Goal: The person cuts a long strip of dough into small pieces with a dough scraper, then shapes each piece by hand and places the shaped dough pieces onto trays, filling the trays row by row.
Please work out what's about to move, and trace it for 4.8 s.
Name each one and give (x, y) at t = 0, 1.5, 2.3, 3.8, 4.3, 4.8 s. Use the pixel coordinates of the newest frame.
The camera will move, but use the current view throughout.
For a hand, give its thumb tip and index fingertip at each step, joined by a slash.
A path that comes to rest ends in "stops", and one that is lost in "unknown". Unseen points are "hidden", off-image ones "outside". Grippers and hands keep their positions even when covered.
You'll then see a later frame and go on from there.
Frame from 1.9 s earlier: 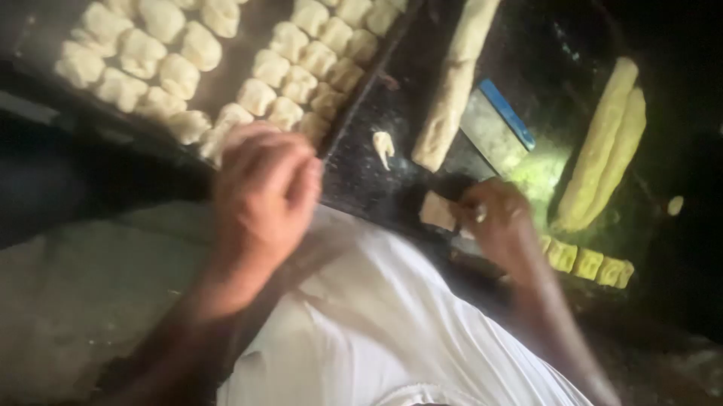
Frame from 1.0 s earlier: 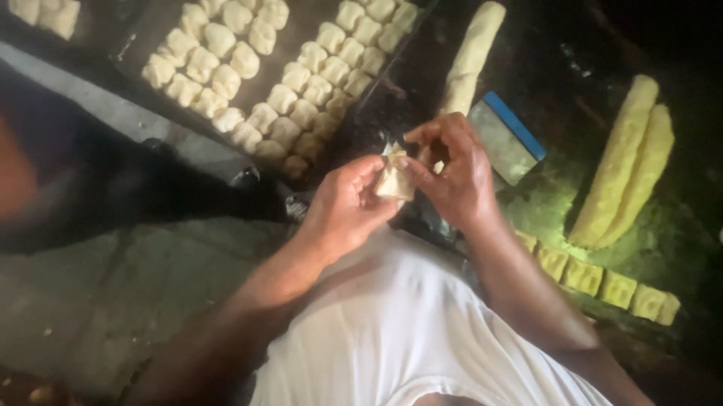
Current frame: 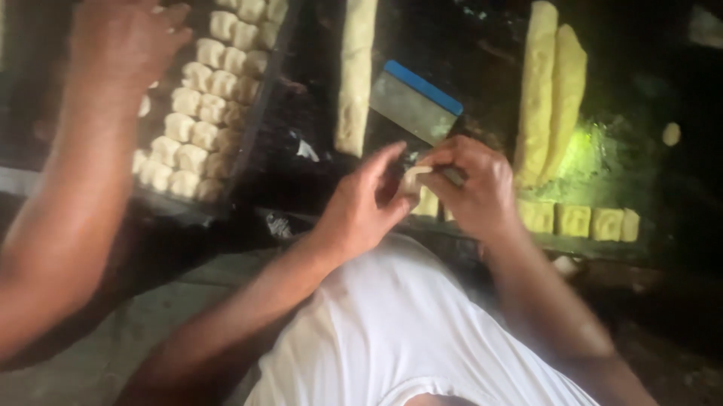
square dough piece: (413, 180) (518, 181) (146, 155) hidden hidden hidden
square dough piece: (427, 203) (427, 203) hidden (460, 199) (609, 131) (520, 181)
left hand: (409, 196)/(404, 150) (527, 189)/(527, 177) (75, 218)/(31, 192) (459, 196)/(454, 201) (609, 130)/(613, 119) (548, 205)/(537, 191)
right hand: (425, 179)/(425, 169) (515, 211)/(523, 200) (149, 145)/(152, 133) (543, 190)/(544, 178) (591, 219)/(580, 213) (539, 167)/(557, 150)

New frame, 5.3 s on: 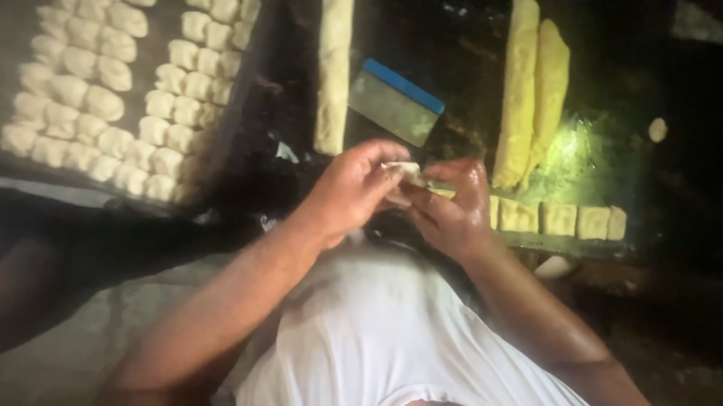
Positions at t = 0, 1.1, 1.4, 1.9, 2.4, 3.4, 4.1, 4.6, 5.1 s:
square dough piece: (402, 176) (312, 147) (292, 143) (283, 157) (162, 103) hidden hidden hidden hidden
square dough piece: (442, 196) (442, 196) (442, 196) hidden hidden hidden (378, 201) (327, 176) (336, 189)
left hand: (401, 172)/(409, 161) (310, 147)/(316, 139) (287, 143)/(279, 117) (282, 164)/(293, 154) (105, 162)/(43, 121) (131, 154)/(134, 142) (379, 209)/(386, 193) (326, 185)/(328, 162) (326, 187)/(331, 183)
right hand: (411, 202)/(408, 189) (341, 184)/(347, 192) (361, 188)/(351, 166) (284, 143)/(268, 144) (160, 97)/(160, 79) (467, 122)/(458, 119) (504, 187)/(505, 175) (476, 246)/(460, 230) (343, 182)/(341, 172)

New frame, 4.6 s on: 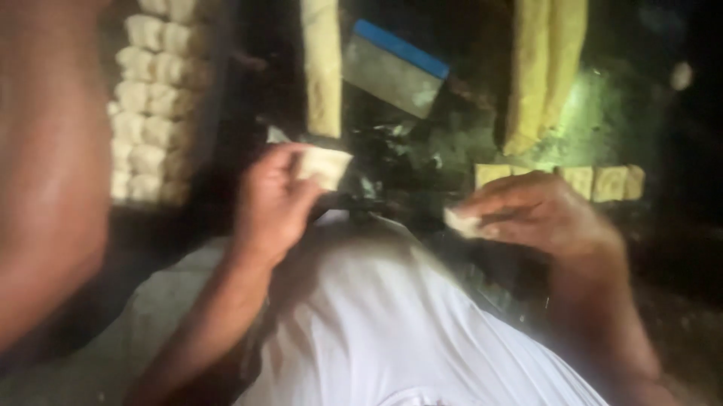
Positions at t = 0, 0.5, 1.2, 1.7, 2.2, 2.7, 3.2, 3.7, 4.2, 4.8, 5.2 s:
square dough piece: (322, 167) (300, 190) (239, 178) (151, 194) (117, 103) hidden hidden hidden hidden hidden hidden
square dough piece: (493, 176) (493, 176) (493, 176) (493, 176) (493, 187) (494, 199) (495, 210) (402, 184) (394, 181) (226, 152) (195, 159)
small round dough scrap: (294, 193) (294, 193) (294, 193) (294, 193) (294, 193) (294, 193) (294, 193) (294, 193) (294, 193) (294, 193) (288, 160)
left hand: (321, 178)/(320, 153) (320, 181)/(325, 176) (283, 197)/(242, 142) (232, 177)/(235, 169) (132, 158)/(101, 127) (159, 145)/(160, 138) (398, 203)/(403, 177) (395, 173)/(414, 170) (379, 195)/(370, 181) (227, 164)/(226, 135) (197, 171)/(187, 142)
right hand: (488, 232)/(469, 215) (336, 175)/(332, 165) (297, 148)/(302, 130) (214, 155)/(192, 147) (154, 81)/(176, 79) (443, 62)/(436, 66) (500, 208)/(514, 198) (398, 217)/(414, 182) (403, 188)/(398, 167) (319, 151)/(317, 135) (309, 166)/(311, 163)

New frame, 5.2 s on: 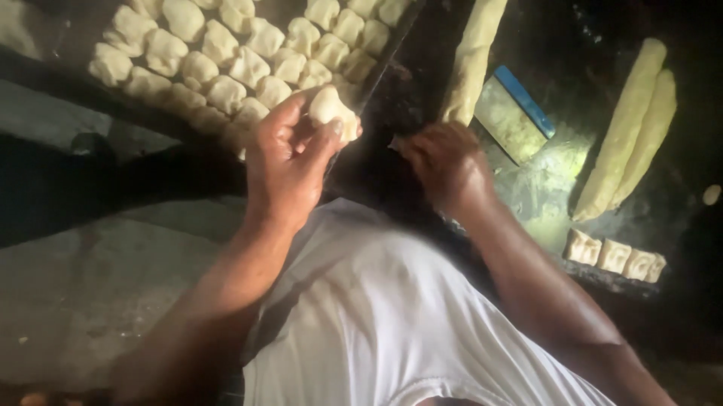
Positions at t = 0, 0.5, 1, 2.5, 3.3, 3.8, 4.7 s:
square dough piece: (333, 113) (416, 122) (529, 153) outside hidden hidden hidden
square dough piece: (583, 247) (583, 247) (583, 247) (583, 247) (583, 247) (487, 238) (484, 214)
left hand: (341, 125)/(340, 95) (403, 129)/(403, 99) (498, 160)/(502, 129) (278, 79)/(266, 44) (257, 3)/outside (511, 244)/(516, 222) (516, 235)/(517, 218)
right hand: (410, 155)/(409, 154) (643, 216)/(638, 205) (626, 245)/(627, 245) outside (616, 247)/(613, 232) (525, 250)/(532, 236) (511, 219)/(515, 202)

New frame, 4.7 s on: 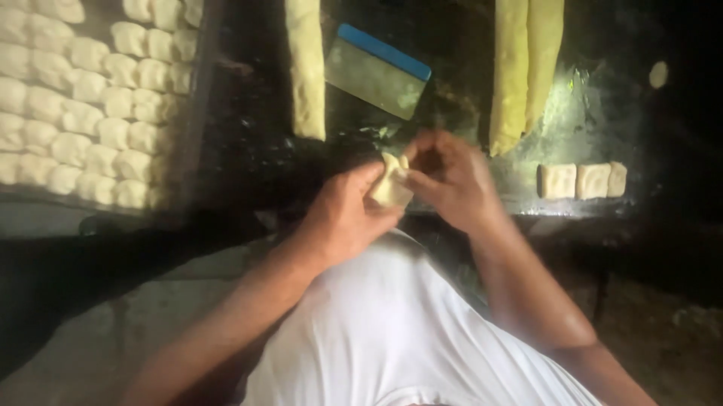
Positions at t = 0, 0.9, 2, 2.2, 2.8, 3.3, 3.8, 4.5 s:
square dough piece: (391, 183) (321, 163) outside hidden hidden hidden hidden hidden
square dough piece: (558, 180) (558, 180) (558, 180) (558, 180) (558, 180) (527, 222) (406, 201) (417, 200)
left hand: (400, 199)/(399, 181) (330, 180)/(306, 150) (66, 129)/(8, 76) (58, 107)/(26, 69) (127, 64)/(123, 46) (368, 197)/(375, 158) (395, 189)/(410, 182) (408, 193)/(403, 184)
right hand: (404, 182)/(407, 163) (343, 154)/(340, 141) outside outside (403, 158)/(390, 140) (540, 225)/(547, 204) (407, 228)/(411, 189) (438, 200)/(439, 171)

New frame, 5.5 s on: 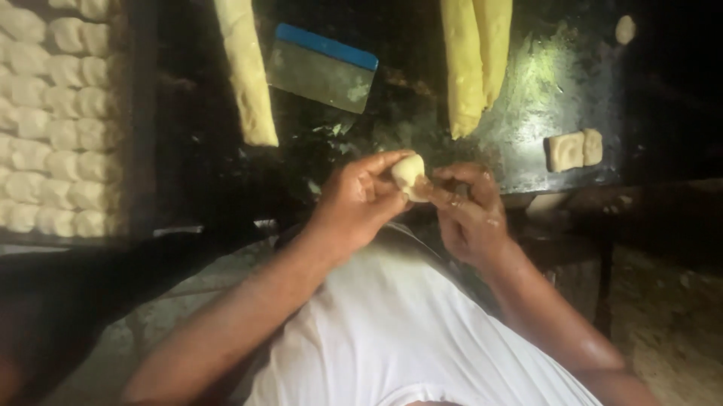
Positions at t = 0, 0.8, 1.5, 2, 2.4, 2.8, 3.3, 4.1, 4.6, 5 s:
square dough piece: (410, 176) (395, 158) (270, 167) (96, 213) hidden hidden hidden hidden hidden hidden
square dough piece: (566, 151) (566, 151) (566, 151) (566, 151) (566, 151) (566, 151) (566, 151) (566, 151) (399, 175) (344, 174)
left hand: (406, 192)/(414, 161) (399, 162)/(395, 140) (310, 169)/(300, 142) (159, 186)/(126, 141) (60, 183)/(42, 155) (39, 196)/(20, 177) (65, 201)/(46, 180) (265, 163)/(269, 139) (406, 188)/(410, 161) (323, 162)/(344, 152)
right hand: (443, 193)/(424, 186) (508, 182)/(495, 173) (349, 175)/(337, 171) (203, 180)/(185, 171) unknown

